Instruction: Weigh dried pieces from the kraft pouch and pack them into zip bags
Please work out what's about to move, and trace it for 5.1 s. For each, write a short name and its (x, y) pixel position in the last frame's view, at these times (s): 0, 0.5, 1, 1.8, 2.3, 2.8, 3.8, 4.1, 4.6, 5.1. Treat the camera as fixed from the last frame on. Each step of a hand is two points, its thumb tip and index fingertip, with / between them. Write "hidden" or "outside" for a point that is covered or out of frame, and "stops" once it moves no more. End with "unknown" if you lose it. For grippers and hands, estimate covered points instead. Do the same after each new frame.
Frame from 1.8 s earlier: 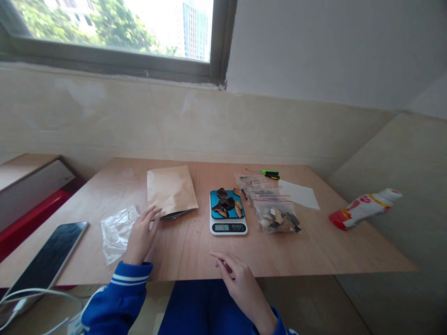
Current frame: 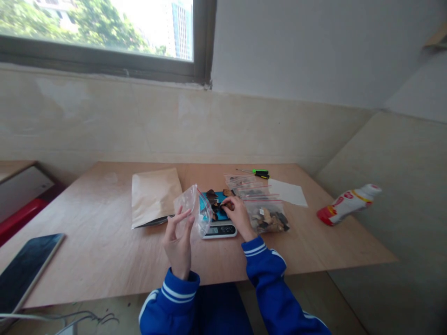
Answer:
clear zip bag with red seal: (194, 210) (201, 212) (196, 213) (194, 214) (194, 215) (196, 218) (190, 231) (189, 232) (189, 233) (179, 226)
brown dried pieces: (219, 205) (216, 200) (215, 203) (216, 207) (220, 200) (201, 202) (190, 233) (189, 235) (189, 233) (179, 226)
left hand: (193, 219)/(190, 213) (197, 216)/(195, 214) (186, 218)/(184, 217) (183, 218)/(182, 217) (184, 219)/(183, 216) (188, 212)/(187, 209) (170, 234)/(171, 231) (168, 235)/(170, 232) (169, 234)/(171, 232) (160, 229)/(163, 228)
right hand: (225, 206)/(222, 204) (218, 197)/(220, 194) (210, 210)/(210, 196) (213, 212)/(210, 203) (221, 203)/(223, 196) (200, 203)/(196, 193) outside outside (208, 215)/(206, 199) (209, 208)/(204, 201)

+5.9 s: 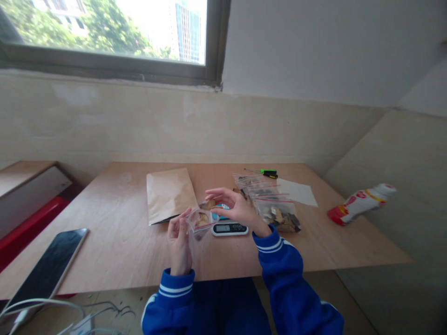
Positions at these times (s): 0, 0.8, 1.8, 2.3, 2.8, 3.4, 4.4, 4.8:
clear zip bag with red seal: (200, 221) (204, 223) (204, 237) (220, 238) (223, 251) (218, 249) (215, 253) (213, 253)
brown dried pieces: (202, 220) (203, 222) (206, 233) (223, 244) (227, 251) (219, 252) stops
left hand: (184, 220)/(185, 218) (185, 220)/(187, 218) (188, 221)/(194, 216) (196, 225)/(198, 226) (194, 231)/(194, 238) (208, 239)/(208, 238) (203, 235)/(203, 238) (201, 238)/(200, 239)
right hand: (212, 209)/(208, 192) (228, 188)/(224, 187) (223, 222)/(219, 217) (239, 220)/(239, 222) (251, 229)/(248, 231) (219, 237)/(217, 232) (212, 234)/(209, 238) (213, 237)/(207, 241)

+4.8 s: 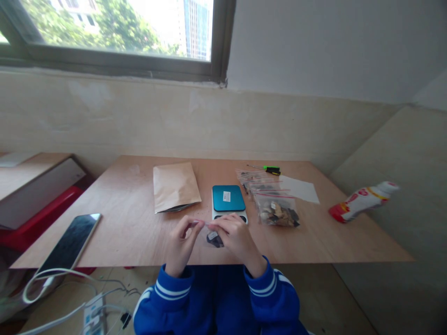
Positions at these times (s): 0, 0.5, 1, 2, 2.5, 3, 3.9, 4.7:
clear zip bag with red seal: (212, 238) (208, 241) (209, 246) (287, 215) (284, 227) (284, 228) (284, 230) (279, 231)
brown dried pieces: (215, 239) (211, 241) (216, 247) (290, 219) (284, 230) (287, 229) (285, 232) (280, 233)
left hand: (202, 224)/(201, 226) (192, 228)/(192, 229) (184, 225)/(187, 231) (105, 230)/(60, 238) unknown
right hand: (213, 224)/(208, 228) (218, 230)/(210, 232) (225, 230)/(220, 235) (298, 205)/(298, 203) (296, 217)/(297, 211) (298, 221)/(299, 217) (298, 222)/(299, 219) (294, 224)/(291, 215)

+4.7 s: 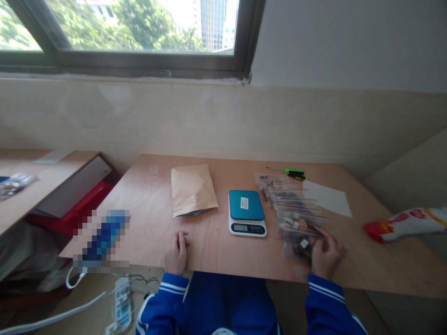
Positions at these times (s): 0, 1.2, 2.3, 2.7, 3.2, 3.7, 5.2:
clear zip bag with red seal: (300, 244) (218, 249) (212, 241) (204, 241) (215, 231) (220, 234) (208, 239)
kraft paper pouch: (193, 190) (193, 190) (193, 190) (193, 189) (190, 185) (189, 195) (187, 199)
brown dried pieces: (302, 247) (220, 246) (214, 241) (217, 240) (220, 238) (222, 237) (187, 173)
left hand: (182, 235)/(186, 236) (221, 251)/(224, 258) (194, 246)/(201, 258) (183, 215)/(183, 198) (180, 188)/(182, 185) (176, 176)/(175, 181) (178, 173)/(181, 168)
right hand: (320, 240)/(316, 229) (220, 258)/(224, 267) (223, 227)/(219, 220) (208, 237)/(203, 237) (212, 240)/(211, 224) (217, 233)/(214, 230) (191, 177)/(184, 168)

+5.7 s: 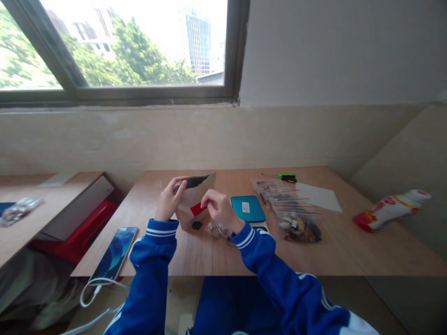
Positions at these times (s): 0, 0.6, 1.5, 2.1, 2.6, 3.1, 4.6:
clear zip bag with red seal: (220, 229) (220, 229) (223, 229) (220, 228) (222, 235) (224, 237) (213, 232)
kraft paper pouch: (195, 200) (196, 201) (208, 193) stops
left hand: (187, 182)/(189, 179) (187, 182)/(190, 180) (186, 219)/(183, 217) (210, 230)/(220, 224) (208, 230)/(213, 228) (209, 230)/(213, 229) (198, 230)/(201, 219)
right hand: (207, 202)/(199, 207) (194, 232)/(191, 228) (226, 213)/(224, 216) (236, 225)/(226, 227) (217, 252)/(211, 227) (215, 249)/(207, 230) (209, 176)/(203, 174)

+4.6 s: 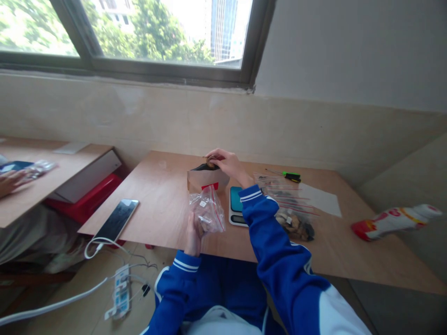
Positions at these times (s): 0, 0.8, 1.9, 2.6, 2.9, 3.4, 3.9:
clear zip bag with red seal: (207, 212) (208, 210) (207, 210) (205, 213) (204, 214) (165, 209) hidden
right hand: (211, 160)/(206, 158) (212, 153)/(204, 153) (225, 171)/(217, 172) (202, 231)/(194, 228) (211, 224)/(211, 219) (214, 160)/(220, 159) (254, 178)/(251, 178)

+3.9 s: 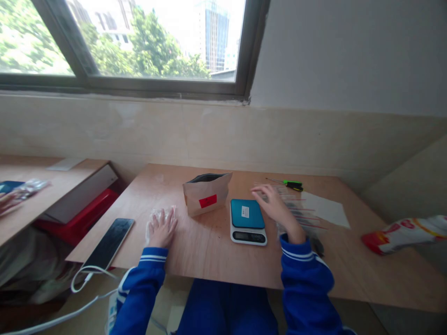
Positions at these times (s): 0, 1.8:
zip bag of dried pieces: (314, 245) (236, 253)
right hand: (255, 193)/(252, 192) (244, 229)/(250, 236)

